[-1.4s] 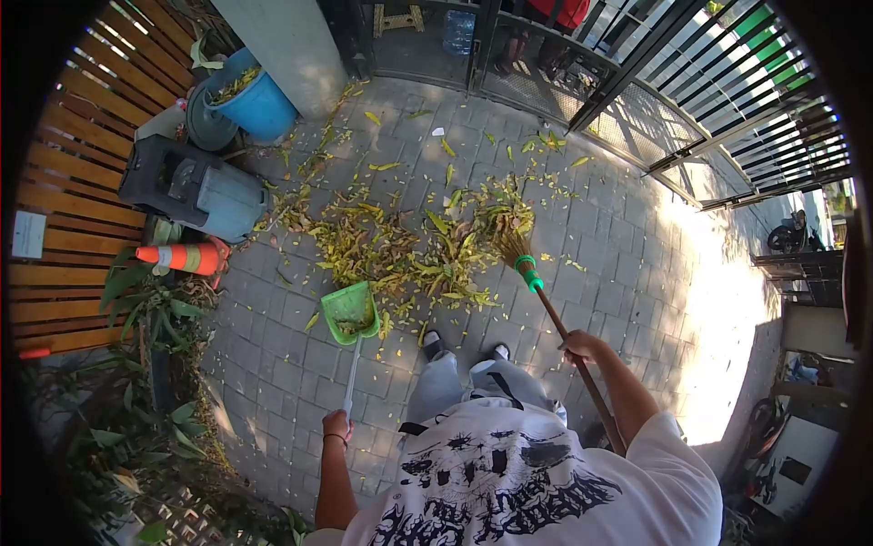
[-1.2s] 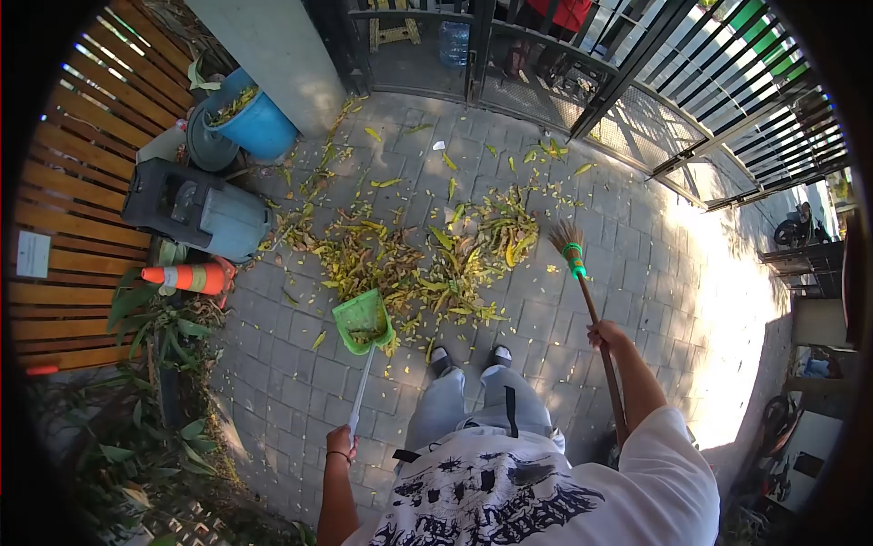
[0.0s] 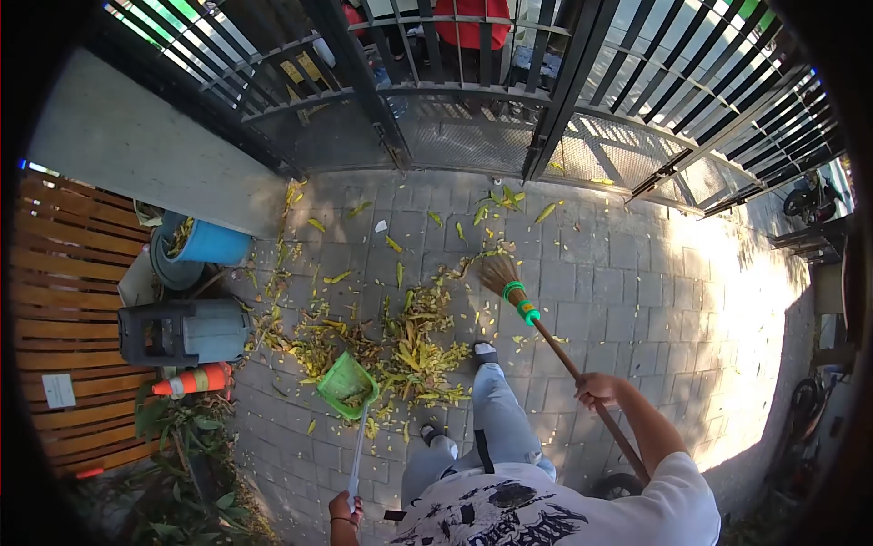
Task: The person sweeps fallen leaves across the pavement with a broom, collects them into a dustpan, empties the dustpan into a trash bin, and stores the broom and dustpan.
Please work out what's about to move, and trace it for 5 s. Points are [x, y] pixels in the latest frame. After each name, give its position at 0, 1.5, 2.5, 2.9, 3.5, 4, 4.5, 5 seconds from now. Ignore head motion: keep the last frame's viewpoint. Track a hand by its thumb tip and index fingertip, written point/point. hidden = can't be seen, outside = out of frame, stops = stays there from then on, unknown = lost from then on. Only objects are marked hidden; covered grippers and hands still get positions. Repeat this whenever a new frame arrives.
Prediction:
straw broom with wooden handle and green collar: [540, 329] [511, 266] [501, 479] [426, 476] [481, 543] outside outside [306, 517]
green long-handled dustpan: [349, 389] [366, 401] [307, 479] [303, 497] [313, 520] [267, 490] [248, 493] [248, 495]
left hand: [347, 493]/[352, 494] [388, 500]/[393, 500] [332, 540]/[337, 539] outside outside [276, 534]/[280, 534] [256, 536]/[259, 535] [261, 538]/[264, 539]
right hand: [578, 393]/[582, 386] [552, 317]/[552, 311] [530, 513]/[533, 514] [466, 503]/[470, 506] outside outside outside outside/[330, 543]

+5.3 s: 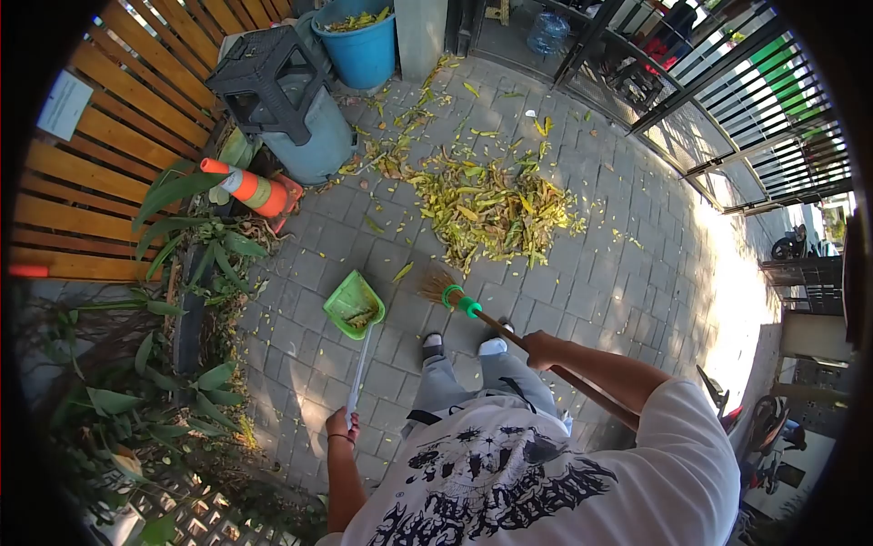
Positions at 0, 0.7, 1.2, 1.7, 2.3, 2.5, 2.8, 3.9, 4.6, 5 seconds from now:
straw broom with wooden handle and green collar: [488, 321] [535, 222] [379, 148] [380, 115] [414, 105] [359, 72] [372, 81] [447, 90] [453, 60] [455, 118]
green long-handled dustpan: [355, 307] [334, 301] [317, 221] [306, 169] [304, 165] [307, 165] [314, 162] [318, 159] [322, 162] [311, 155]
left hand: [345, 408]/[349, 410] [354, 384]/[358, 384] [301, 309]/[307, 310] [284, 248]/[288, 251] [282, 237]/[287, 241] [285, 236]/[289, 239] [287, 232]/[293, 236] [285, 222]/[290, 227] [279, 224]/[285, 229] [280, 214]/[285, 218]
right hand: [534, 360]/[532, 353] [578, 262]/[569, 258] [392, 173]/[398, 175] [405, 136]/[406, 140] [430, 125]/[433, 128] [374, 89]/[376, 95] [376, 96]/[378, 102] [467, 111]/[470, 106] [460, 79]/[466, 77] [482, 137]/[482, 131]

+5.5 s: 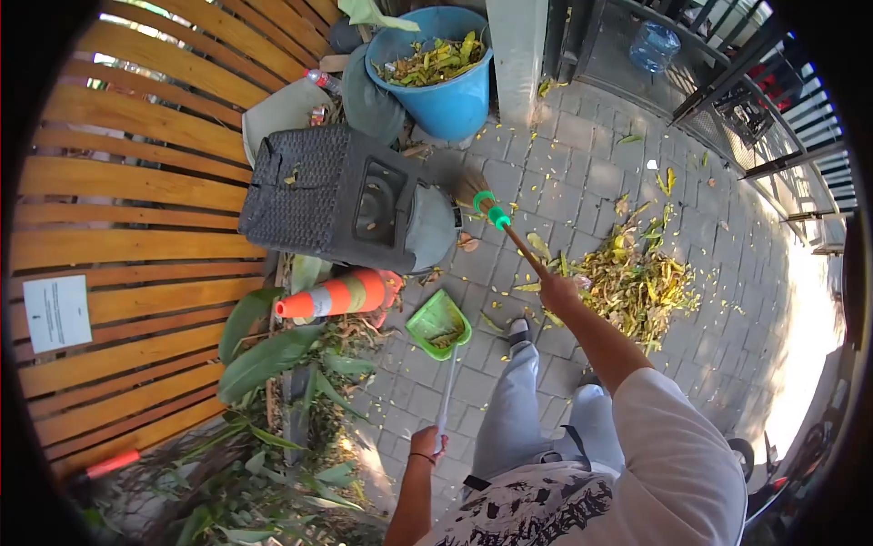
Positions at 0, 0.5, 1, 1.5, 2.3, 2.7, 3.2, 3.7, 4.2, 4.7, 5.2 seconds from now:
straw broom with wooden handle and green collar: [513, 236] [634, 361] [550, 416] [678, 423] [732, 357] [686, 397] [696, 431] [650, 421] [708, 315] [659, 385] [683, 397]
green long-handled dustpan: [439, 328] [441, 353] [450, 424] [503, 404] [670, 343] [672, 360] [655, 368] [634, 351] [635, 345] [626, 345] [653, 356]
pile of fallen yellow leaves: [630, 284] [630, 284] [630, 284] [630, 284] [630, 284] [711, 338] [687, 356] [672, 337] [659, 322] [647, 325] [676, 338]
left hand: [434, 426]/[441, 430] [419, 434]/[424, 435] [409, 514]/[420, 507] [473, 477]/[475, 475] [609, 364]/[603, 370] [640, 356]/[639, 363] [626, 355]/[624, 362] [611, 341]/[605, 341] [607, 359]/[603, 363] [622, 374]/[616, 376] [612, 420]/[612, 420]
right hand: [547, 287]/[548, 272] [657, 417]/[657, 401] [568, 438]/[564, 430] [676, 464]/[677, 450] [715, 391]/[711, 395] [675, 446]/[669, 446] [669, 469]/[666, 470] [636, 476]/[637, 474] [701, 375]/[699, 372] [660, 440]/[658, 442] [684, 462]/[682, 456]

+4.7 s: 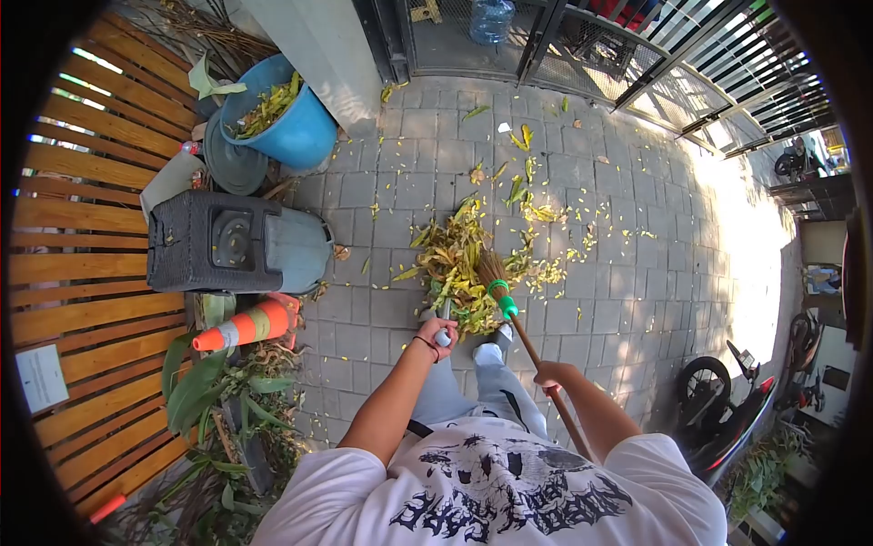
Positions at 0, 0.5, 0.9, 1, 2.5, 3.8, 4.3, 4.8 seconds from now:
straw broom with wooden handle and green collar: [517, 325] [523, 327] [468, 269] [425, 238] [479, 306] [410, 415] [418, 400] [435, 311]
green long-handled dustpan: [447, 293] [448, 292] [348, 269] [279, 246] [189, 78] [301, 420] [305, 452] [356, 427]
pile of fallen yellow leaves: [464, 269] [465, 267] [340, 219] [263, 184] [481, 260] stops
left hand: [453, 321]/[448, 325] [431, 363]/[432, 364] [340, 367]/[355, 359] [287, 350]/[299, 342] [304, 356]/[253, 316] [317, 474]/[315, 478] [319, 490]/[319, 496] [340, 484]/[339, 491]
right hand: [540, 380]/[543, 383] [563, 396]/[562, 391] [560, 348]/[550, 331] [527, 319]/[516, 298] [535, 377]/[535, 364] [444, 433]/[446, 429] [468, 441]/[461, 417] [454, 343]/[460, 345]

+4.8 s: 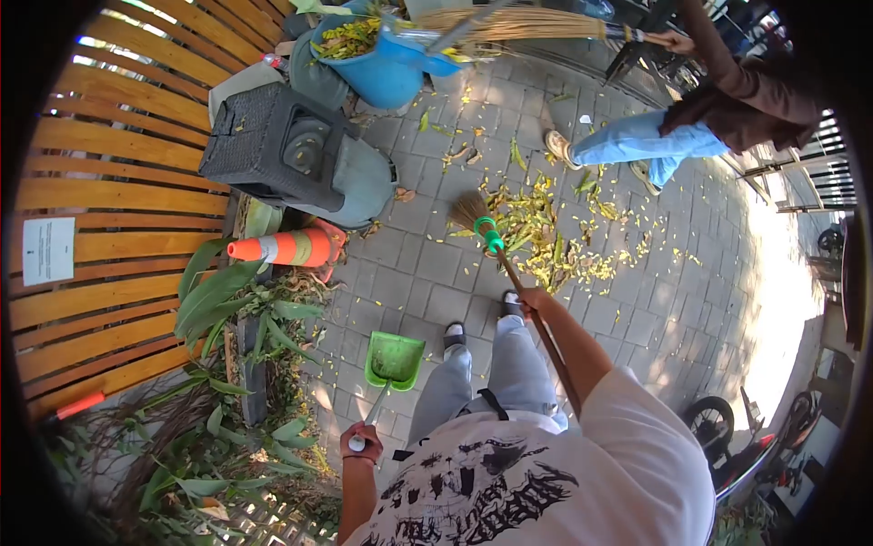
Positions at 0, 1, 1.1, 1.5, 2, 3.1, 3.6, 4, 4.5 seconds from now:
straw broom with wooden handle and green collar: [505, 262] [480, 166] [509, 185] [490, 143] [517, 179] [622, 122] [618, 194] [693, 247] [630, 278]
green long-handled dustpan: [394, 363] [406, 207] [398, 202] [391, 195] [398, 196] [422, 183] [440, 183] [462, 186] [512, 216]
left hand: [359, 423]/[355, 432] [349, 286]/[346, 289] [348, 275]/[344, 278] [345, 256]/[342, 259] [343, 249]/[345, 256] [352, 218]/[352, 227] [411, 199]/[409, 208] [360, 224]/[364, 236] [420, 234]/[419, 242]
right hand: [516, 299]/[522, 302] [481, 216]/[483, 209] [517, 225]/[516, 230] [507, 194]/[507, 193] [525, 222]/[524, 224] [621, 156]/[623, 150] [620, 246]/[618, 235] [680, 287]/[682, 282] [631, 341]/[631, 326]

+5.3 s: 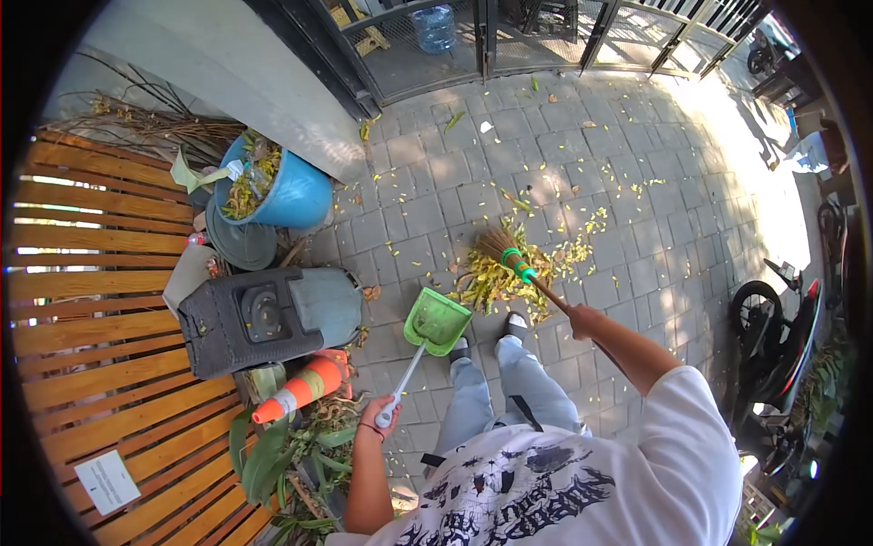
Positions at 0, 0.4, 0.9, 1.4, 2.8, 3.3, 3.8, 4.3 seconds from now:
straw broom with wooden handle and green collar: [542, 287] [579, 274] [532, 352] [561, 373] [529, 296] [504, 338] [519, 284] [573, 311]
green long-handled dustpan: [436, 324] [449, 321] [438, 326] [434, 331] [413, 338] [417, 336] [419, 330] [420, 326]
pile of fallen yellow leaves: [502, 277] [502, 277] [483, 307] [448, 322] [448, 322] [408, 335] [433, 319] [433, 319]
left hand: [392, 398]/[394, 396] [394, 357]/[395, 361] [394, 327]/[393, 334] [395, 336]/[394, 339] [384, 358]/[386, 364] [393, 360]/[398, 365] [395, 365]/[397, 371] [391, 356]/[389, 359]
right hand: [583, 333]/[576, 314] [600, 334]/[600, 312] [557, 414]/[556, 399] [566, 415]/[567, 408] [576, 355]/[572, 334] [574, 386]/[560, 363] [546, 323]/[545, 310] [585, 364]/[586, 353]

